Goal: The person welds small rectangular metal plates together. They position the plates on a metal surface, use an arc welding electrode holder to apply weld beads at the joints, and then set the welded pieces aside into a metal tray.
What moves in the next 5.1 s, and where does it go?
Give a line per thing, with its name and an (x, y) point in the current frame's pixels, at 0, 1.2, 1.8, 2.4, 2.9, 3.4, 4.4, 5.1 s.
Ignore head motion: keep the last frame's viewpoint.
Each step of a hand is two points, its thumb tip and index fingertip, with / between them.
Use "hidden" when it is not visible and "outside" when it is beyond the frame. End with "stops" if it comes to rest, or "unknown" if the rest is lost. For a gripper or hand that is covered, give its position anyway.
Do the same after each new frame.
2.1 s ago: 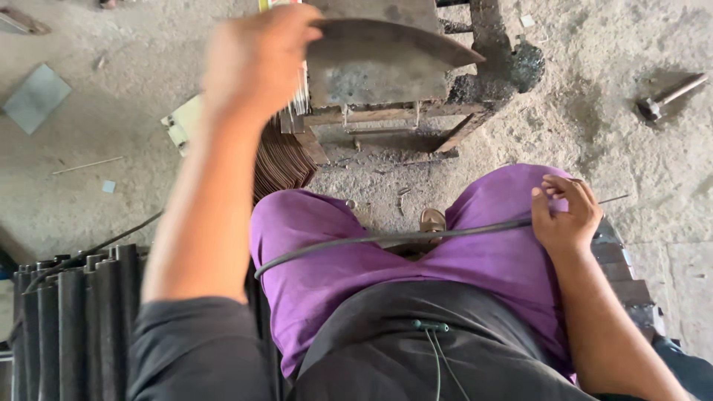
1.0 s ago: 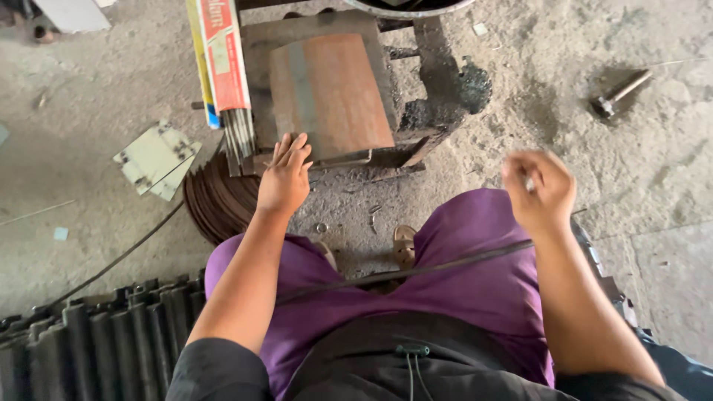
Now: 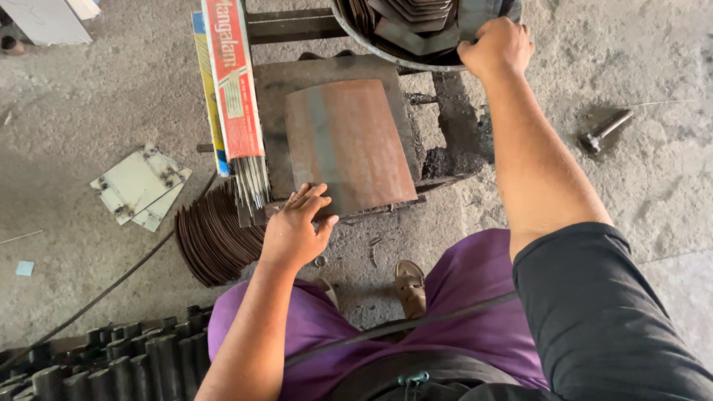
curved rusty metal plate: (348, 147) (361, 200) stops
bent blue-grey metal strip: (479, 19) (445, 216) (364, 190) (353, 175) (355, 176) stops
red and black electrode holder: hidden hidden (571, 275) (566, 265) (572, 267) (618, 202) (493, 162) (466, 160)
left hand: (333, 218)/(325, 203) (422, 269)/(418, 240) (363, 211)/(365, 204) (350, 194)/(349, 187) (354, 197)/(352, 189) stops
right hand: (463, 47)/(479, 39) (471, 188)/(472, 188) (580, 235)/(596, 220) (572, 267)/(538, 268) (577, 262)/(562, 253) (653, 178)/(627, 168) (472, 173)/(503, 142) (443, 175)/(480, 143)

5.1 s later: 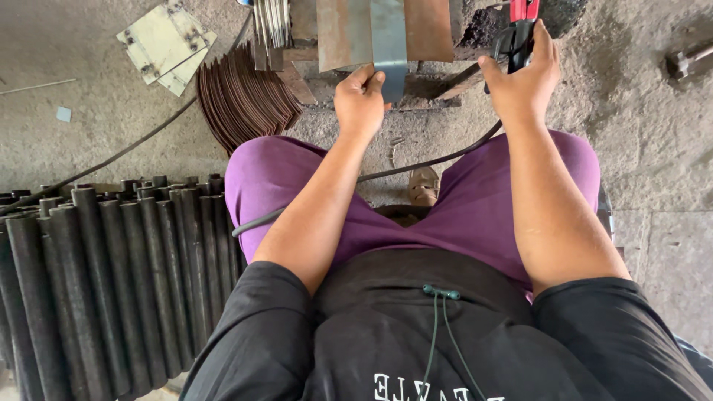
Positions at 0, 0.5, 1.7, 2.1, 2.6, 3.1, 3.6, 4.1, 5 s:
bent blue-grey metal strip: (389, 49) (388, 48) hidden (380, 50) (370, 48) (361, 46) (376, 48) stops
red and black electrode holder: (518, 39) (539, 51) (482, 70) (498, 73) (501, 69) (511, 64) (467, 58) (441, 74) (457, 60)
left hand: (381, 71)/(384, 65) (382, 73)/(382, 65) (379, 72)/(377, 65) (373, 74)/(368, 65) (364, 72)/(361, 64) (356, 73)/(356, 65) (370, 72)/(368, 65) stops
right hand: (486, 60)/(541, 21) (508, 73)/(532, 56) (459, 96)/(492, 53) (512, 65)/(495, 61) (509, 70)/(499, 50) (524, 57)/(503, 55) (438, 103)/(483, 47) (426, 120)/(456, 61) (435, 102)/(473, 53)

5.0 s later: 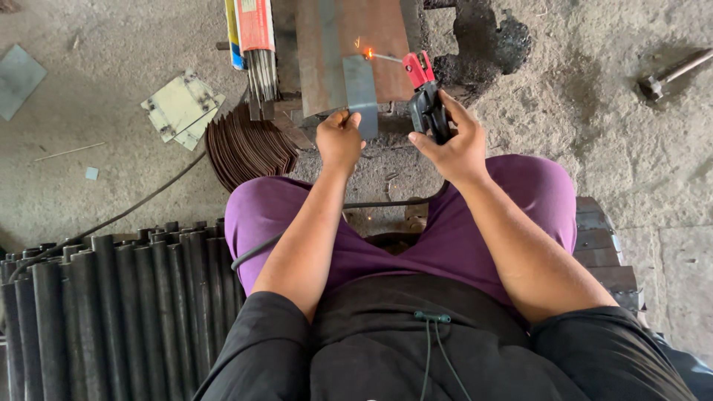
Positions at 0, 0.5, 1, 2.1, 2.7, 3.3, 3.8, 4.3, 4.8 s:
bent blue-grey metal strip: (361, 96) (361, 94) (361, 93) (361, 98) (361, 99) (360, 100) (340, 100) (346, 94) (367, 93)
red and black electrode holder: (428, 98) (426, 103) (426, 100) (424, 107) (424, 108) (413, 109) (440, 97) (449, 99) (423, 130)
left hand: (358, 113)/(358, 112) (354, 120)/(356, 113) (355, 118)/(357, 118) (356, 114)/(356, 114) (358, 113)/(354, 125) (356, 115)/(358, 119) (338, 114)/(340, 119) (345, 114)/(346, 117) (363, 125)/(363, 131)
right hand: (414, 136)/(442, 91) (416, 138)/(435, 105) (413, 136)/(437, 91) (409, 143)/(436, 93) (409, 145)/(438, 94) (406, 151)/(428, 97) (446, 102)/(438, 103) (462, 110)/(453, 97) (426, 170)/(438, 116)

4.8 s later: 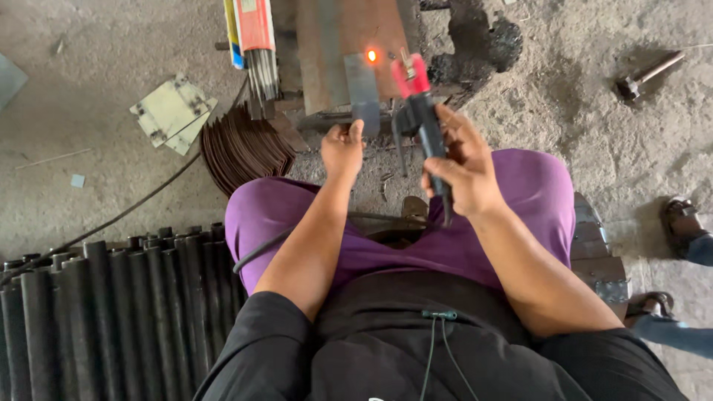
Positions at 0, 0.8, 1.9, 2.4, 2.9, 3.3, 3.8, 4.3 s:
bent blue-grey metal strip: (363, 94) (377, 91) (381, 104) (382, 99) stops
red and black electrode holder: (424, 125) (344, 167) (346, 156) stops
left hand: (360, 125)/(359, 131) (385, 137)/(388, 144) (388, 129)/(392, 139) (386, 128)/(391, 139) (383, 127)/(388, 139) stops
right hand: (429, 164)/(438, 111) (356, 201)/(349, 159) (358, 190)/(352, 151) stops

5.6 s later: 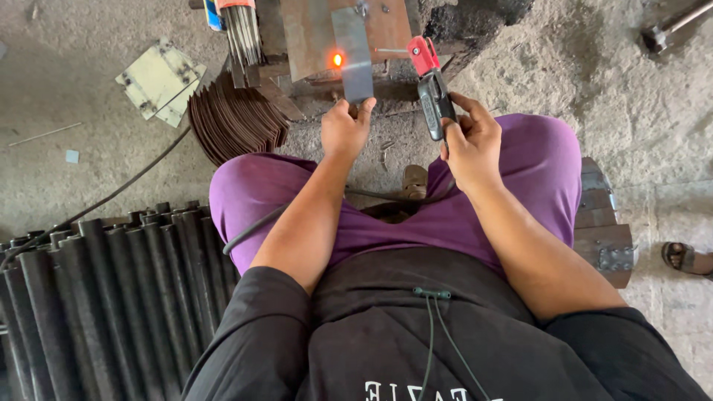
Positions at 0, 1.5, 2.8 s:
right hand: (445, 120)/(447, 96) (436, 127)/(437, 102) (432, 121)/(433, 97)

